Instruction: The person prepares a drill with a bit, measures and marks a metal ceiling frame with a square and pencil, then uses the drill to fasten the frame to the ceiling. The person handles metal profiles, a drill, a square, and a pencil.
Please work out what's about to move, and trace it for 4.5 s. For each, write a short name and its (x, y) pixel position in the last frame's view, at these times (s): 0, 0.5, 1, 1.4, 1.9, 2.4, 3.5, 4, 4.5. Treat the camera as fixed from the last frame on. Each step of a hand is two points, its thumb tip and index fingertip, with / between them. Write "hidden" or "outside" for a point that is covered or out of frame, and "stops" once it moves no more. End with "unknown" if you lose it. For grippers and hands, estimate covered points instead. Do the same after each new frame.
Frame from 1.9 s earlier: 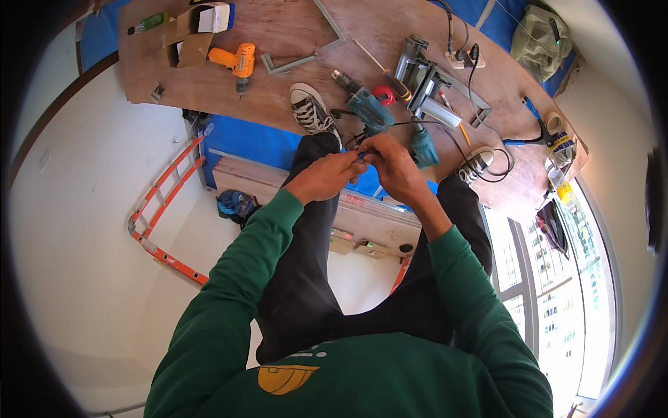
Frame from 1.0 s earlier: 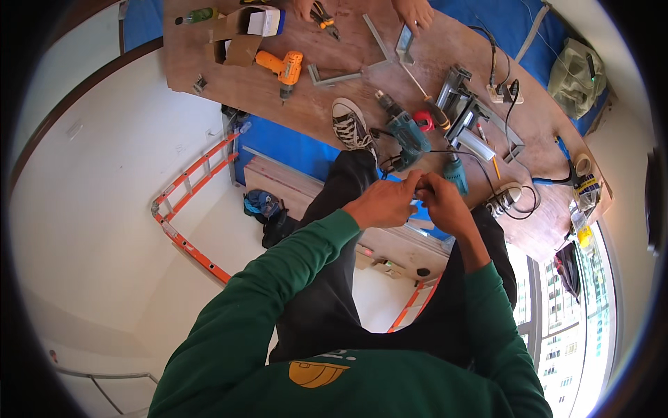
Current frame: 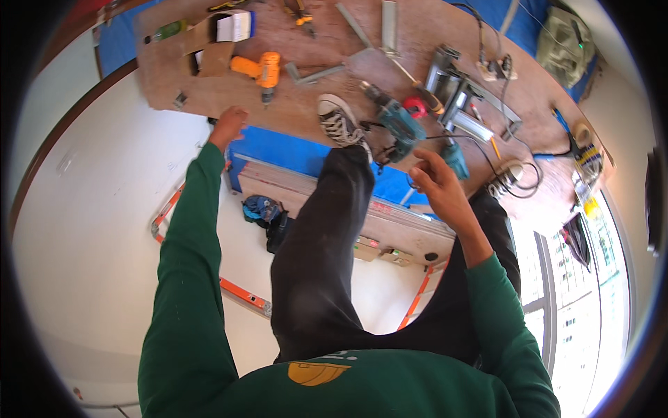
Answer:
teal corded drill: (400, 122) (400, 122) (400, 122) (400, 122) (400, 122) (400, 122) (462, 189) (466, 266) (510, 386)
left hand: (245, 112)/(248, 111) (325, 88)/(325, 91) (350, 102)/(352, 101) (338, 98)/(340, 98) (298, 60)/(282, 63) (317, 78)/(322, 80) (409, 159)/(416, 172) (468, 213)/(471, 225) (533, 388)/(529, 360)
right hand: (414, 171)/(416, 156) (439, 169)/(437, 159) (460, 166)/(455, 157) (450, 167)/(445, 159) (439, 176)/(437, 168) (415, 167)/(425, 160) (451, 205)/(457, 193) (444, 291)/(473, 273) (535, 383)/(543, 355)

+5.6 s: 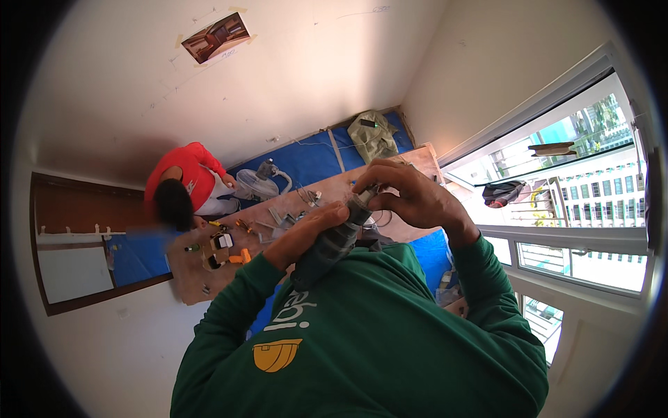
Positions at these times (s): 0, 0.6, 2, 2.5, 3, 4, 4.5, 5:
teal corded drill: (332, 242) (338, 241) (325, 255) (319, 247) (348, 214) (366, 242) (372, 250) (382, 252)
twist drill bit: hidden hidden hidden hidden hidden hidden (346, 141) (375, 143)
left hand: (345, 206)/(359, 215) (350, 222)/(351, 220) (297, 223)/(331, 215) (290, 213)/(324, 211) (302, 181)/(339, 176) (338, 204)/(350, 193) (332, 114)/(358, 108) (375, 119)/(393, 126)
right hand: (373, 203)/(361, 192) (366, 216)/(372, 196) (342, 228)/(343, 182) (341, 216)/(347, 178) (336, 190)/(336, 167) (356, 221)/(359, 200) (369, 216)/(365, 212) (378, 219)/(375, 216)

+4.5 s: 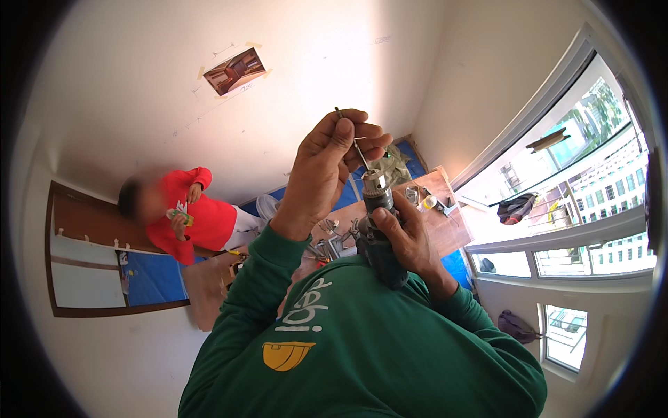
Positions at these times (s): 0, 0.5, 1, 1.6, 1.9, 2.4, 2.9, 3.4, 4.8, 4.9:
teal corded drill: (383, 238) (390, 240) (393, 239) (395, 240) (393, 239) (395, 235) (395, 232) (402, 232) (402, 237) (403, 239)
twist drill bit: (353, 140) (377, 140) (387, 147) (384, 152) (383, 151) (394, 147) (409, 147) (418, 147) (422, 155) (421, 157)
left hand: (340, 117)/(361, 113) (374, 119)/(391, 126) (380, 146)/(401, 159) (376, 158)/(396, 174) (376, 160)/(395, 174) (381, 165)/(404, 163) (370, 175)/(384, 137) (421, 139)/(424, 151) (423, 151)/(427, 157) (423, 151)/(428, 157)
right hand: (378, 209)/(376, 212) (387, 211)/(386, 215) (414, 204)/(391, 195) (421, 236)/(402, 201) (419, 207)/(392, 196) (398, 207)/(387, 177) (418, 193)/(391, 187) (435, 196)/(395, 181) (420, 215)/(396, 185) (427, 217)/(399, 188)

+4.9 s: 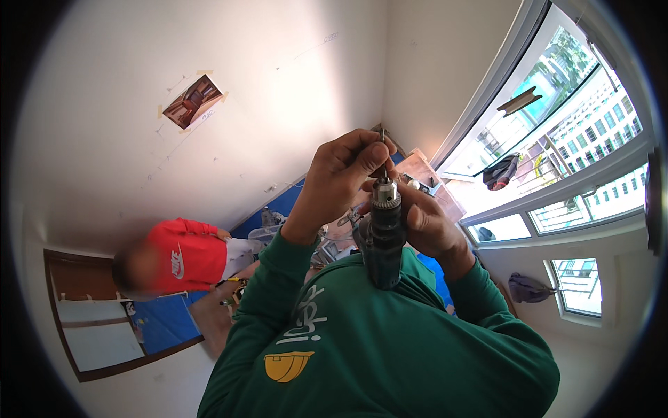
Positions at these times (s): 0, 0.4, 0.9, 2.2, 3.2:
teal corded drill: (383, 240) (381, 238) (372, 235) (287, 241) (273, 274)
twist drill bit: (383, 153) (380, 152) (370, 151) (232, 151) (236, 184)
left hand: (384, 146)/(391, 151) (380, 146)/(387, 150) (368, 144)/(376, 149) (272, 244)/(284, 204) (257, 285)/(279, 242)
right hand: (402, 213)/(370, 188) (395, 210)/(366, 182) (380, 208)/(360, 182) (396, 196)/(394, 190) (345, 273)/(348, 270)

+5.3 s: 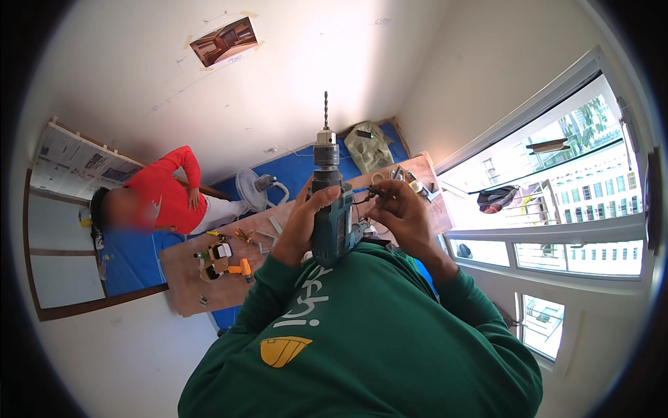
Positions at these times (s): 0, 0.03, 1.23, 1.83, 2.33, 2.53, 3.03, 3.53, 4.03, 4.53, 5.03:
teal corded drill: (331, 214) (331, 215) (360, 204) (340, 207) (346, 208) (345, 206) (325, 216) (327, 218) (336, 213) (344, 221) (337, 227)
twist drill bit: (326, 110) (326, 110) (382, 108) (345, 106) (378, 124) (380, 124) (331, 122) (328, 124) (352, 117) (366, 127) (345, 136)
drill chuck key: (377, 189) (378, 188) (398, 142) (368, 136) (378, 152) (381, 159) (390, 175) (351, 166) (360, 162) (360, 166) (360, 169)
left hand: (331, 187)/(336, 177) (332, 188)/(336, 178) (379, 187)/(370, 171) (327, 157)/(354, 164) (369, 188)/(362, 173) (367, 186)/(364, 170) (328, 184)/(337, 180) (325, 177)/(334, 174) (354, 179)/(349, 173) (357, 181)/(355, 184) (343, 186)/(341, 183)
right hand: (380, 208)/(381, 184) (375, 206)/(376, 184) (395, 132)/(391, 148) (359, 137)/(368, 148) (376, 141)/(377, 167) (381, 140)/(382, 166) (385, 153)/(383, 163) (359, 175)/(358, 163) (379, 174)/(365, 163) (377, 177)/(369, 170) (357, 170)/(360, 168)

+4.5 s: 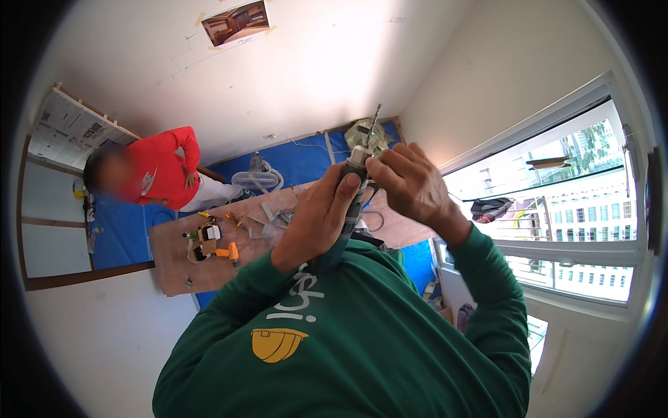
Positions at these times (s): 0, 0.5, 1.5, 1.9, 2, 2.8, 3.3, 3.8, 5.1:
teal corded drill: (340, 216) (332, 222) (325, 220) (327, 216) (328, 218) (326, 223) (322, 219) (311, 215) (320, 209)
twist drill bit: (374, 123) (351, 130) (352, 128) (351, 122) (350, 123) (356, 123) (333, 122) (312, 132) (325, 129)
drill chuck key: (363, 162) (362, 166) (360, 182) (362, 170) (361, 169) hidden hidden (341, 169) hidden
left hand: (358, 177)/(356, 181) (343, 180)/(341, 178) (344, 190)/(338, 174) (353, 198)/(350, 170) (352, 198)/(349, 168) (370, 167)/(355, 159) (342, 153)/(341, 155) (332, 196)/(318, 166) (355, 170)/(335, 161)
right hand: (379, 176)/(372, 167) (359, 167)/(363, 164) (368, 189)/(376, 182) (368, 177)/(374, 169) (368, 180)/(373, 170) (359, 167)/(366, 160) (353, 155)/(344, 160) (356, 168)/(353, 161) (340, 183)/(344, 164)

